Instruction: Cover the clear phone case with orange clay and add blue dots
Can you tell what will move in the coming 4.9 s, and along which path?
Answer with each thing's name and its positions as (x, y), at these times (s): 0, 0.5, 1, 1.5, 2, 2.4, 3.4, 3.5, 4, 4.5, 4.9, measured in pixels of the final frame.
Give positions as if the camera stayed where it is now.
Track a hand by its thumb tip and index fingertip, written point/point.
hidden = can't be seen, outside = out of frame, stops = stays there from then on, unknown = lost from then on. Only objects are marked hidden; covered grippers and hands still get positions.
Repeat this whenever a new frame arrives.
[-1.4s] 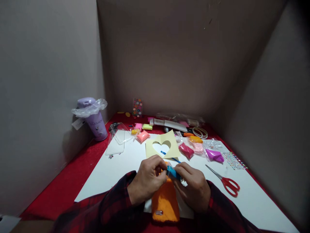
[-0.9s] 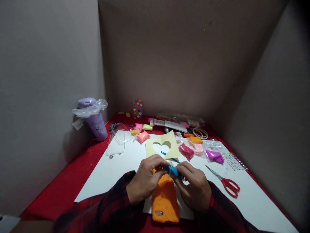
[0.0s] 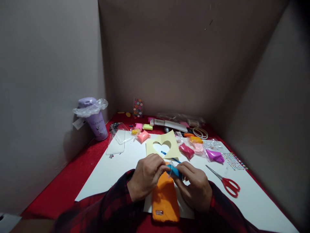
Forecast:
blue clay in plastic wrapper: (174, 172) (174, 172) (175, 171) (184, 161) (190, 169) (191, 171) (196, 178) stops
small blue clay dot: hidden hidden hidden (162, 160) hidden hidden (166, 172) (166, 172) (168, 172) (172, 173) (171, 172)
left hand: (168, 167)/(166, 171) (168, 167)/(168, 170) (167, 169)/(173, 168) (162, 156)/(164, 161) (164, 158)/(162, 163) (166, 162)/(165, 168) (169, 166)/(168, 164) (169, 167)/(168, 164) (169, 167)/(168, 163) (168, 167)/(167, 163) (170, 171)/(169, 165)
right hand: (175, 174)/(172, 173) (175, 174)/(173, 173) (176, 174)/(173, 173) (185, 164)/(183, 162) (192, 168)/(188, 163) (179, 172)/(176, 171) (174, 175)/(171, 176) stops

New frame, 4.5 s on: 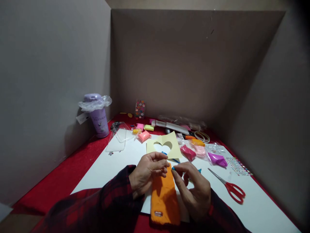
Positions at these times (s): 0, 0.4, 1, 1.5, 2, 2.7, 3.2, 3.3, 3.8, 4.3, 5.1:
left hand: (169, 162)/(168, 159) (171, 166)/(170, 161) (171, 167)/(170, 160) (173, 164)/(171, 169) stops
right hand: (175, 173)/(174, 172) (175, 172)/(173, 172) (176, 172)/(174, 168) (175, 172)/(172, 167) (176, 170)/(175, 171) (177, 172)/(174, 165) (177, 171)/(174, 167) (176, 170)/(174, 168) (178, 169)/(174, 168) (176, 169)/(175, 175) (176, 170)/(174, 176)

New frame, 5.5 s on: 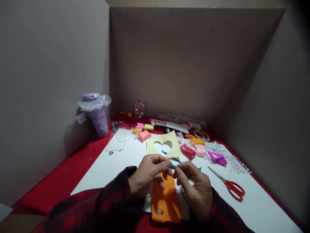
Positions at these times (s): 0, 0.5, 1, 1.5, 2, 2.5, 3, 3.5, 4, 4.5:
right hand: (176, 169)/(176, 175) (178, 174)/(173, 163) (179, 174)/(174, 162) (178, 170)/(176, 163) (177, 171)/(174, 166) (179, 174)/(173, 164) (180, 174)/(176, 162) (178, 173)/(175, 165) stops

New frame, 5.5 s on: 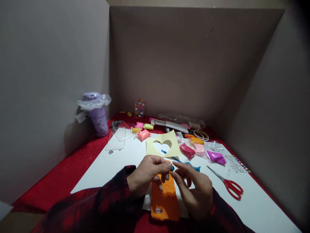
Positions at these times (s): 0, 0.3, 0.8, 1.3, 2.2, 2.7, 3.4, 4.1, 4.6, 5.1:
small blue clay dot: (172, 168) (173, 169) (171, 168) (171, 165) (168, 160) (169, 159) (170, 157) (167, 160) stops
left hand: (173, 164)/(172, 173) (172, 164)/(173, 172) (172, 162)/(170, 172) (171, 161)/(170, 170) (167, 158)/(168, 162) (169, 157)/(169, 162) (163, 151)/(164, 152) (163, 155)/(166, 158) (163, 159)/(166, 162) (162, 160)/(166, 162)
right hand: (175, 173)/(172, 166) (174, 173)/(173, 168) (173, 172)/(172, 166) (173, 170)/(172, 164) (177, 159)/(174, 161) (173, 160)/(171, 162) (172, 157)/(172, 163) (171, 158)/(171, 162) (173, 156)/(171, 160) (173, 159)/(170, 161)

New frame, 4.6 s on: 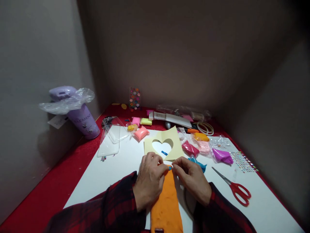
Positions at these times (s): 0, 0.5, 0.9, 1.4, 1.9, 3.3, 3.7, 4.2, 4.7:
left hand: (164, 170)/(168, 172) (163, 171)/(169, 173) (163, 170)/(170, 170) (161, 171)/(168, 173) (161, 171)/(166, 175) (161, 171)/(168, 174) (159, 169)/(166, 170) (157, 169)/(165, 173) (163, 172)/(171, 174)
right hand: (176, 165)/(174, 169) (176, 170)/(172, 171) (175, 169)/(172, 171) (175, 171)/(171, 171) (175, 171)/(170, 171) (176, 172)/(169, 169) (178, 172)/(171, 169) stops

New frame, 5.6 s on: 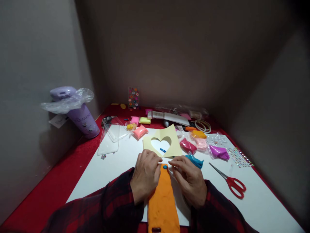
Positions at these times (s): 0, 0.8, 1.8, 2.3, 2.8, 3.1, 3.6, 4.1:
left hand: (158, 164)/(163, 165) (160, 165)/(165, 166) (151, 155)/(156, 155) (154, 157)/(154, 160) (163, 167)/(168, 168) (165, 167)/(168, 169) (164, 166)/(166, 169) (158, 165)/(161, 169)
right hand: (175, 168)/(169, 165) (182, 162)/(177, 159) (195, 178)/(187, 179) (186, 172)/(179, 171) (174, 184)/(166, 179) (173, 183)/(167, 180) (173, 182)/(167, 179) (173, 180)/(168, 179)

